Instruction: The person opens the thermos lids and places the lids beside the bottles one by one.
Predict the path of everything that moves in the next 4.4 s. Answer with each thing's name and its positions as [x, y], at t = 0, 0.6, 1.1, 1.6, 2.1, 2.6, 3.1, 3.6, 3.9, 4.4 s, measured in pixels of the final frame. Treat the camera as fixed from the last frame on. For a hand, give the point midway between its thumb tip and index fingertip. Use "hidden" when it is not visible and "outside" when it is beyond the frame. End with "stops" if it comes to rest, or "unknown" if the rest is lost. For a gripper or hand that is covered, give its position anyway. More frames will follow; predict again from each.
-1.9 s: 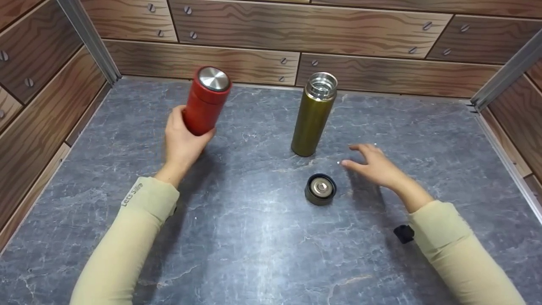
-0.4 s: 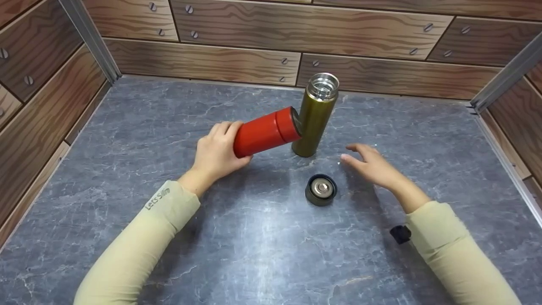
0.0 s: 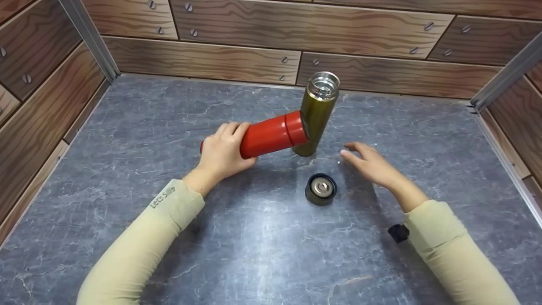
red thermos bottle: [248, 140] [260, 145] [270, 148] [273, 146] [274, 146] [272, 147] [272, 145] [266, 144] [263, 142] [263, 140]
red thermos lid: [296, 128] [314, 136] [326, 142] [329, 141] [329, 145] [328, 143] [328, 142] [321, 144] stops
left hand: [262, 146] [274, 150] [283, 153] [286, 152] [293, 151] [293, 151] [293, 149] [290, 149] [288, 146] [288, 142]
right hand: [349, 152] [347, 144] [342, 138] [335, 140] [334, 142] [333, 142] [332, 140] [324, 146] stops

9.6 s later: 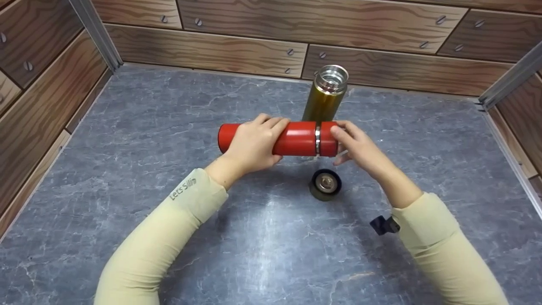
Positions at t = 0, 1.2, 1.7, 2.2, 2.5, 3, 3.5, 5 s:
red thermos bottle: [269, 138] [269, 138] [268, 138] [268, 137] [266, 129] [262, 116] [260, 112] [258, 111]
red thermos lid: [329, 139] [332, 140] [330, 140] [332, 139] [336, 139] [305, 163] [281, 168] [269, 184]
left hand: [293, 143] [293, 142] [292, 141] [291, 140] [284, 132] [277, 120] [274, 116] [270, 115]
right hand: [334, 133] [331, 137] [329, 141] [331, 145] [334, 145] [308, 168] [288, 174] [282, 173]

